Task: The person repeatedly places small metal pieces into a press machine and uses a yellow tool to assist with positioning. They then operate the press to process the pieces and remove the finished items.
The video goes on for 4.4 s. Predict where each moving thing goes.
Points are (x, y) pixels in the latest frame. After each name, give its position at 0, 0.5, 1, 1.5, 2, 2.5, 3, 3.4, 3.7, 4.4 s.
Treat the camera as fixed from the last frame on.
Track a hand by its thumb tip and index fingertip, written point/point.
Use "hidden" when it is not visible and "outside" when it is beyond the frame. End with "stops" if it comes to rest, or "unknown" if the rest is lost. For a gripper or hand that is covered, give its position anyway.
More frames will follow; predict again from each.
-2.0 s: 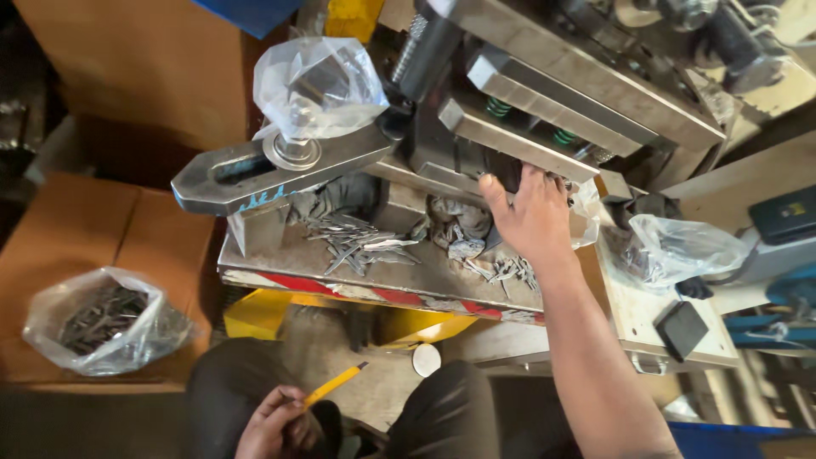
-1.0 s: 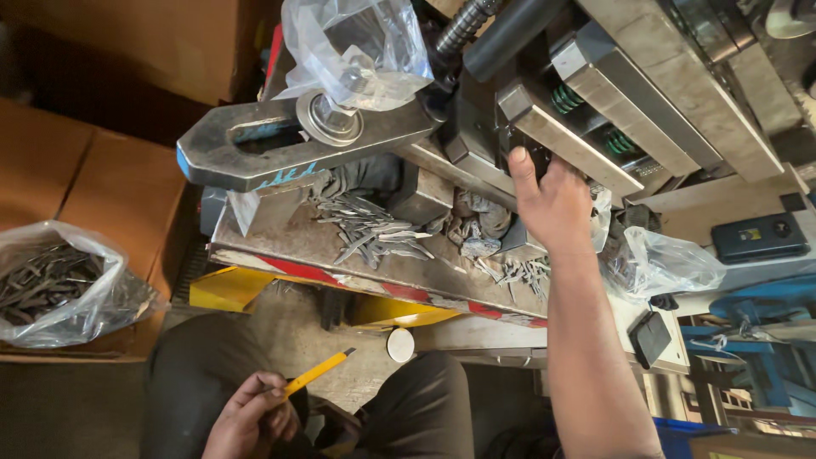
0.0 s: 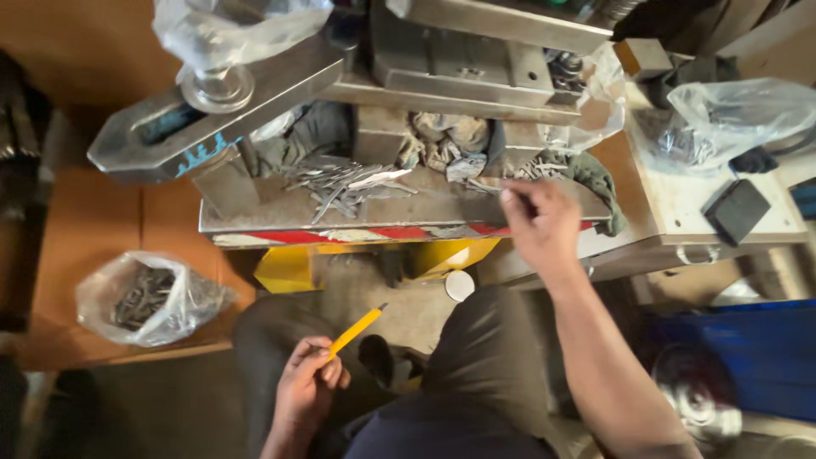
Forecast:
small thin metal piece: (485, 186) (486, 193) (512, 182) (528, 133) hidden hidden hidden hidden hidden (465, 63)
right hand: (506, 190)/(509, 180) (496, 200)/(502, 197) (521, 193)/(526, 192) (532, 171)/(535, 151) (433, 71)/(493, 13) (436, 49)/outside (440, 44)/(480, 4) (448, 50)/(480, 8) (447, 63)/(483, 12) (440, 86)/(504, 15)

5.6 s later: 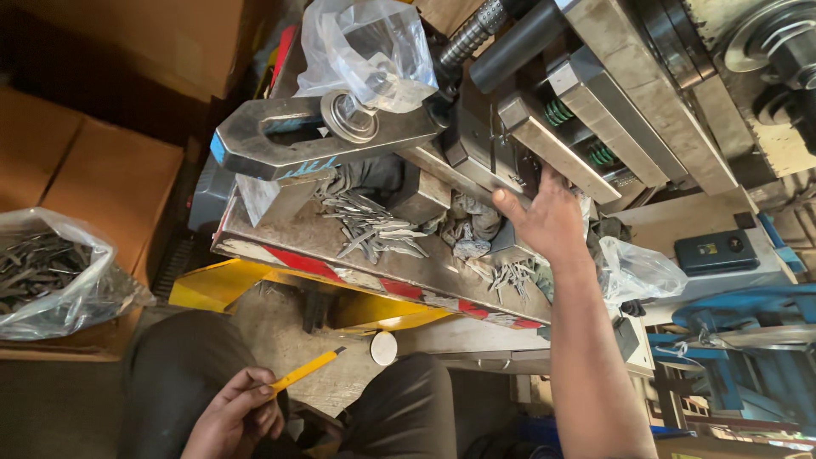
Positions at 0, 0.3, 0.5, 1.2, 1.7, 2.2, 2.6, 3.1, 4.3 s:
yellow flat tool: (306, 368) (308, 366) (310, 366) (295, 372) (301, 386) (291, 380) (441, 274) (532, 183) (489, 207)
left hand: (266, 389)/(269, 383) (269, 388)/(272, 381) (271, 387)/(274, 381) (260, 380)/(270, 365) (271, 392)/(284, 378) (263, 382)/(270, 372) (400, 299)/(402, 300) (520, 186)/(520, 176) (458, 226)/(466, 217)
right hand: (492, 195)/(549, 148) (499, 195)/(544, 154) (500, 211)/(550, 166) (487, 275)/(482, 264) (484, 287)/(481, 278) (489, 292)/(485, 284) (493, 298)/(488, 291) (501, 302)/(494, 295) (546, 236)/(577, 192)

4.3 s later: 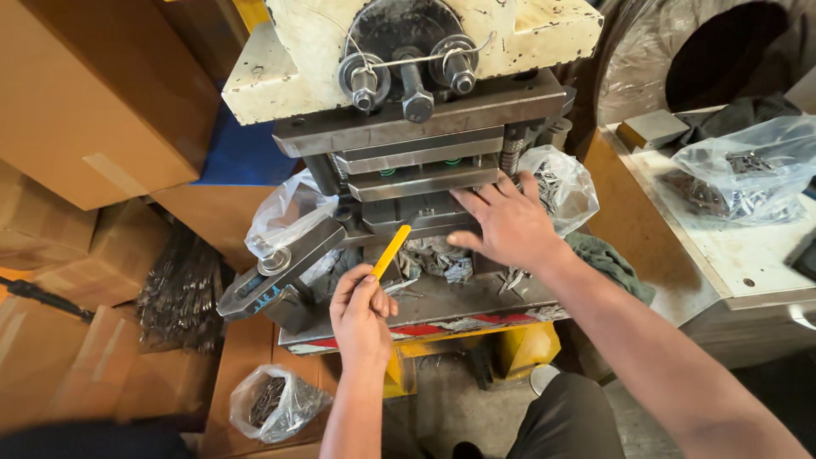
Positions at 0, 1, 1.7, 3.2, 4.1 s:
yellow flat tool: (391, 251) (392, 233) (413, 210) (405, 420) (407, 416)
left hand: (370, 279)/(371, 271) (373, 256)/(373, 248) (400, 213)/(400, 213) (383, 437)/(384, 428) (384, 435)/(387, 426)
right hand: (451, 240)/(458, 189) (568, 213)/(572, 209) (510, 290)/(514, 279) (444, 227)/(441, 204) (456, 212)/(457, 203)

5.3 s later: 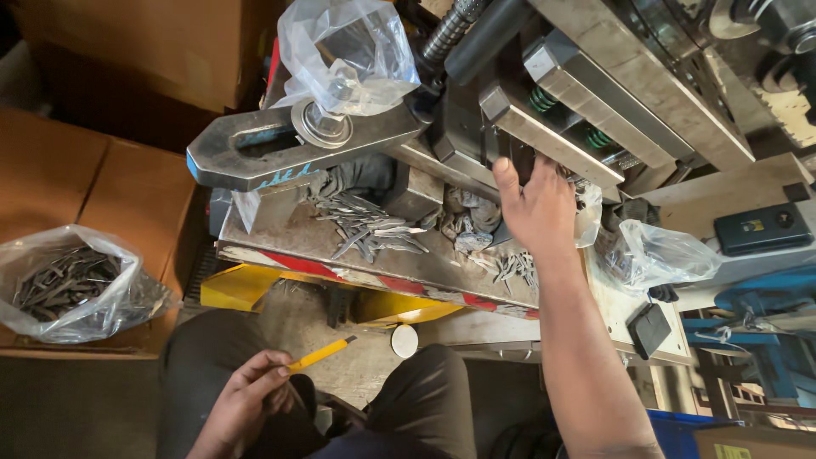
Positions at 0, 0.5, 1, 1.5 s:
right hand: (501, 164)/(539, 141) (513, 189)/(554, 153) (512, 170)/(530, 140) (508, 189)/(545, 142)

